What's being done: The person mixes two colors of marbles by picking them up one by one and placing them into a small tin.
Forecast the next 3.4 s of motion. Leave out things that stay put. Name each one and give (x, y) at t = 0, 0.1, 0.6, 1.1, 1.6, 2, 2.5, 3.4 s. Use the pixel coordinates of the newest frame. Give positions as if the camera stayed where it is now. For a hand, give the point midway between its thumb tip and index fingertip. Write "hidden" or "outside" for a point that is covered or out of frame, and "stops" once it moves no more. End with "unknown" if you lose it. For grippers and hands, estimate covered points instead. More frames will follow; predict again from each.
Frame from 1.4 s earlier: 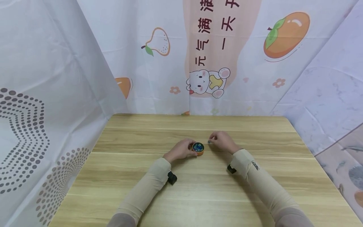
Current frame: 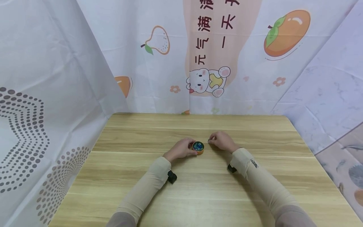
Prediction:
small glass marble: (209, 141) (209, 141) (207, 140) (205, 140) (203, 141) (201, 144) (200, 145) hidden
right hand: (208, 142) (208, 142) (206, 141) (204, 141) (201, 143) (199, 145) (199, 146) (201, 143)

